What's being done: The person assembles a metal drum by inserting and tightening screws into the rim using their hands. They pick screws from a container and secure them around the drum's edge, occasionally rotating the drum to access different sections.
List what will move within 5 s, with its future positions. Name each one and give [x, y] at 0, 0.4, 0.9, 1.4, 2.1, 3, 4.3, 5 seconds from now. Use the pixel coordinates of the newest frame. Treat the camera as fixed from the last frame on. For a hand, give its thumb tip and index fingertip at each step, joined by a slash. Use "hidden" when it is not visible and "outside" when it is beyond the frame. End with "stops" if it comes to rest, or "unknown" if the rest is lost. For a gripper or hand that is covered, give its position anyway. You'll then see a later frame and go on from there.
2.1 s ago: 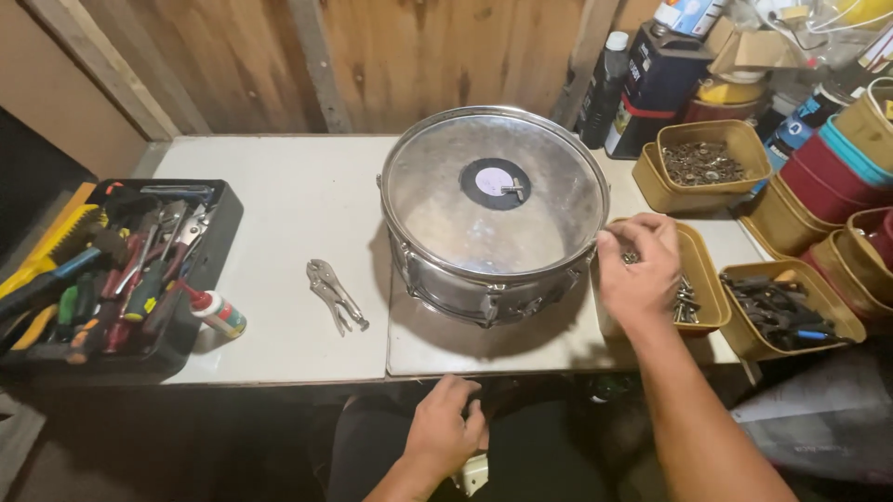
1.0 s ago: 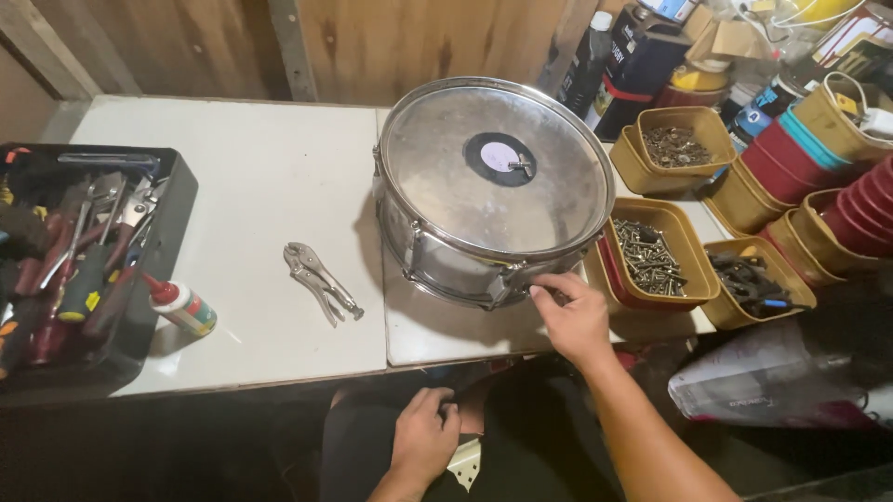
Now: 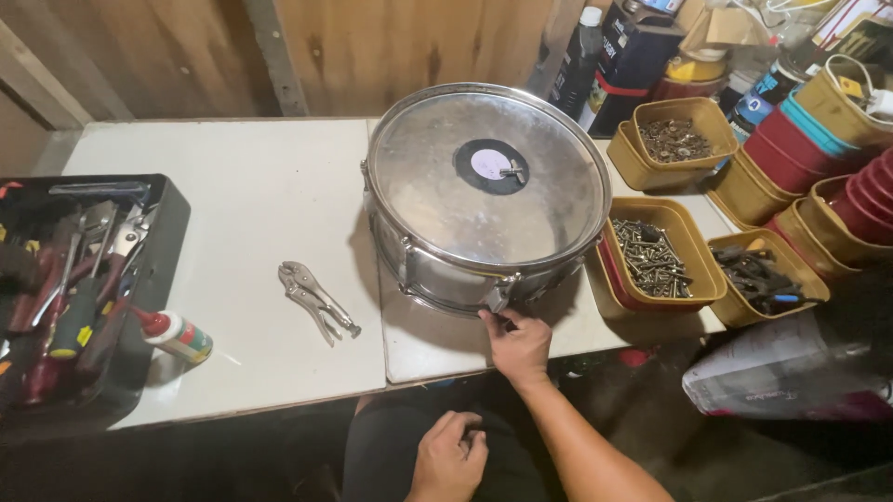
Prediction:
left hand: [478, 435]/[481, 423] [474, 411]/[477, 403] [528, 275]/[511, 276] [533, 250]/[519, 259] [331, 324]/[329, 335] [397, 337]/[402, 326] [592, 343]/[572, 327] [640, 303]/[623, 298]
right hand: [481, 311]/[492, 313] [481, 320]/[490, 312] [504, 336]/[504, 324] [507, 329]/[503, 320] [516, 317]/[517, 317] [548, 303]/[565, 283] [720, 293]/[695, 309] [705, 314]/[691, 302]

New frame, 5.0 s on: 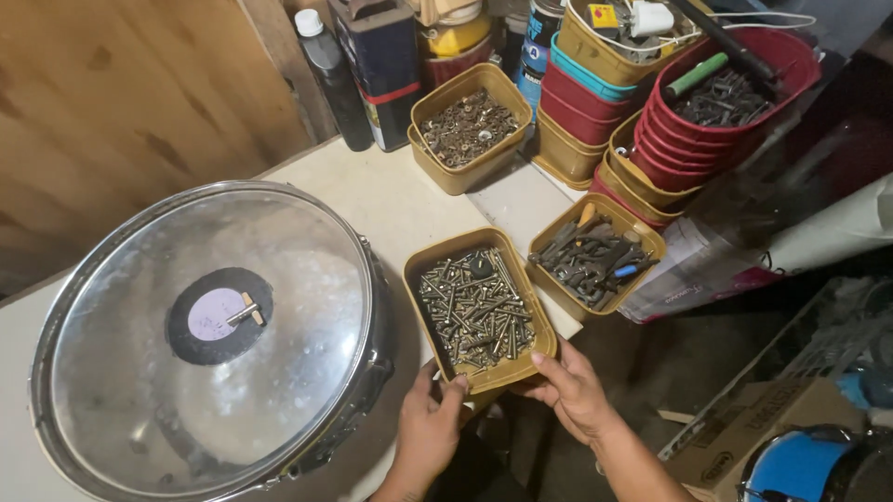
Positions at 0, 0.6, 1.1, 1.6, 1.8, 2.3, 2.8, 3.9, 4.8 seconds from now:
long metal screw: hidden hidden hidden [476, 378] [499, 396] [486, 421] [468, 424] [464, 470] hidden
left hand: [460, 379]/[453, 364] [472, 342]/[471, 355] [470, 331]/[471, 343] [479, 380]/[475, 373] [492, 409]/[477, 400] [477, 439]/[461, 421] [435, 442]/[425, 433] [445, 480]/[441, 481] [366, 398]/[348, 397]
right hand: [534, 355]/[525, 332] [533, 353]/[527, 330] [535, 352]/[530, 333] [551, 350]/[562, 332] [522, 390]/[511, 374] [504, 427]/[500, 409] [521, 412]/[514, 397] [483, 457]/[497, 485] [479, 462]/[465, 436]

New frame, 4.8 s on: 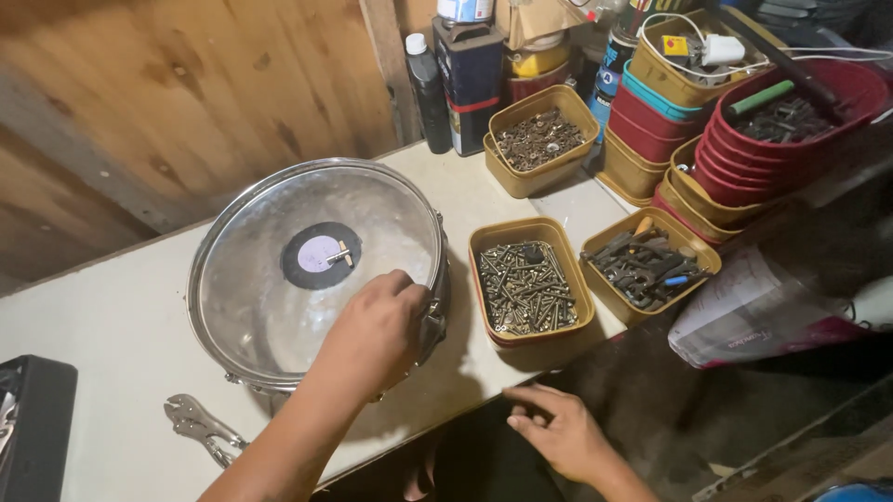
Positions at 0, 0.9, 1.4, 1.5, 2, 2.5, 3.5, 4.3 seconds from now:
left hand: [427, 323]/[413, 320] [436, 305]/[428, 311] [427, 305]/[426, 311] [431, 305]/[425, 311] [404, 288]/[410, 285] [349, 325]/[344, 318] [375, 353]/[378, 346] [381, 354]/[380, 344]
right hand: [511, 419]/[501, 395] [542, 427]/[537, 407] [500, 425]/[495, 405] [496, 423]/[490, 405] [438, 332]/[438, 312] [438, 319]/[443, 304] stops

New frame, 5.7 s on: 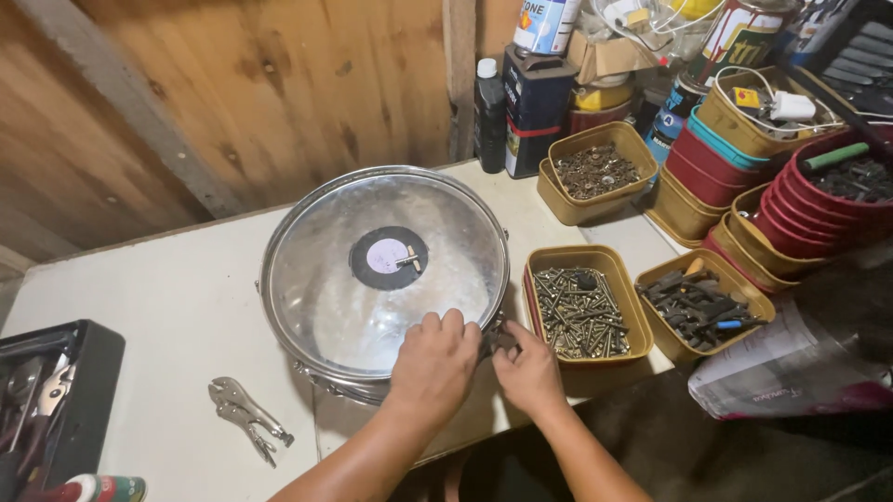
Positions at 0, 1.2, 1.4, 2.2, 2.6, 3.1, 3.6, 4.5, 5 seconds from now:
metal snare drum: [385, 280] [388, 275] [386, 279] [389, 279] [387, 276] [386, 278] [385, 276] [383, 275] [400, 260]
long metal screw: [497, 329] hidden hidden hidden hidden [448, 359] [435, 355] stops
left hand: [462, 348]/[462, 347] [417, 359]/[435, 371] [398, 367]/[416, 391] [421, 359]/[430, 372] [424, 355]/[428, 370] [420, 355]/[435, 370] [420, 353]/[438, 368] [421, 351]/[447, 368] [395, 357]/[405, 378]
right hand: [503, 351]/[505, 324] [461, 323]/[490, 364] [448, 339]/[485, 380] [463, 330]/[474, 356] [466, 325]/[481, 363] [464, 370]/[464, 365] [487, 336]/[504, 375] [464, 318]/[475, 344] [447, 319]/[456, 346]

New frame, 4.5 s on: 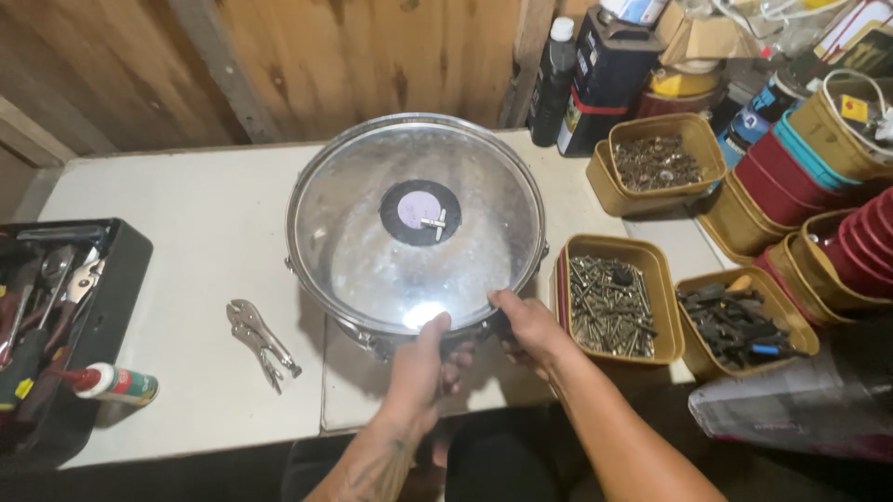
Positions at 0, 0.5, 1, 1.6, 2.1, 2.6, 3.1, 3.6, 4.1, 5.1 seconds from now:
metal snare drum: [416, 233] [437, 222] [438, 221] [439, 223] [438, 225] [438, 226] [440, 223] [444, 228] stops
T-shaped metal drum key: [435, 223] [435, 223] [435, 223] [435, 223] [435, 223] [435, 223] [435, 223] [466, 272] [495, 318] hidden
left hand: [444, 317]/[467, 340] [417, 319]/[422, 341] [463, 327]/[452, 332] [468, 329]/[448, 335] [461, 332]/[455, 333] [462, 329]/[453, 333] [450, 241]/[443, 217] [448, 230]/[445, 234] [472, 306]/[458, 302] [482, 310]/[445, 314]
right hand: [493, 292]/[499, 321] [475, 290]/[478, 319] [474, 287]/[479, 319] [474, 287]/[481, 319] [473, 289]/[480, 320] [472, 288]/[479, 320] [476, 289]/[482, 322] stops

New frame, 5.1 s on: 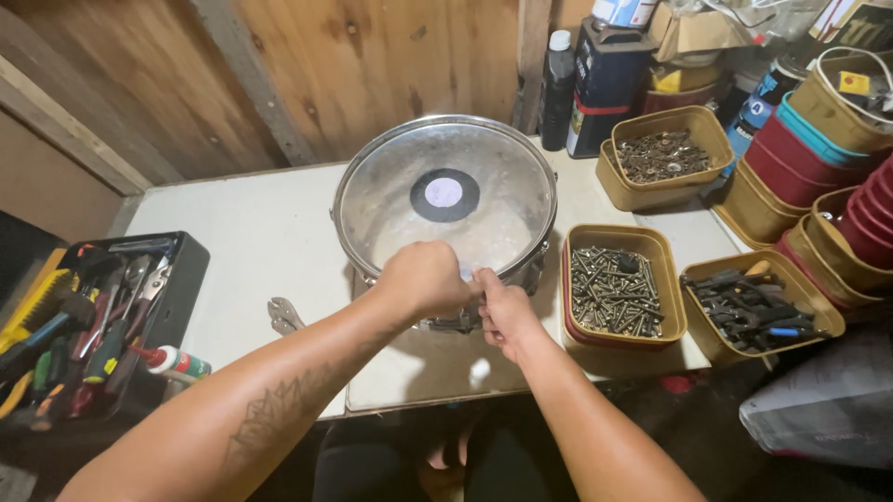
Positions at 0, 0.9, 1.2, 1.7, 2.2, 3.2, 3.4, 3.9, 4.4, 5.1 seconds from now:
left hand: [474, 285]/[443, 290] [473, 283]/[448, 284] [465, 297]/[447, 293] [463, 287]/[450, 285] [459, 282]/[451, 281] [454, 299]/[451, 292] [457, 305]/[450, 291] [468, 276]/[458, 268] [458, 300]/[451, 299] [467, 303]/[461, 289]

